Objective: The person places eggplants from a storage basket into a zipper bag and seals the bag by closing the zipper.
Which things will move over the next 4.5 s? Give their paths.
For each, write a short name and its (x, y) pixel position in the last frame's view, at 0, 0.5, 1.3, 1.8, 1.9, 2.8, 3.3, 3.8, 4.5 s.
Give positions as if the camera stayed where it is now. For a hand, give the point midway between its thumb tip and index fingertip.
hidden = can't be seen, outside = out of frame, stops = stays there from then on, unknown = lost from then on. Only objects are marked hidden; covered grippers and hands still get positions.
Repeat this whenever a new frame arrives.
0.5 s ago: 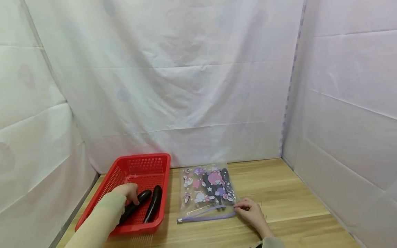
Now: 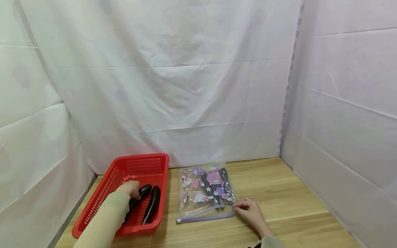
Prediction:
curved glossy dark eggplant: (133, 202) (133, 201) (132, 198) (133, 197) (132, 197) (132, 192) stops
left hand: (137, 199) (138, 198) (137, 194) (138, 191) (138, 190) (139, 184) stops

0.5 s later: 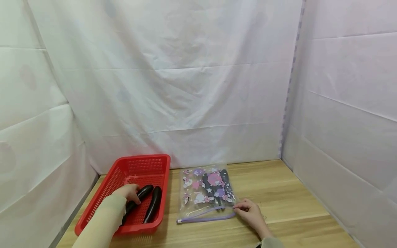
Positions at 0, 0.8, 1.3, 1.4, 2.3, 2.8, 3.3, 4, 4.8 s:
curved glossy dark eggplant: (134, 201) (134, 198) (134, 197) (134, 196) (134, 191) (133, 191) (132, 191) (133, 191) (136, 189)
left hand: (139, 198) (139, 194) (140, 191) (139, 190) (140, 184) (139, 183) (138, 183) (139, 184) (143, 182)

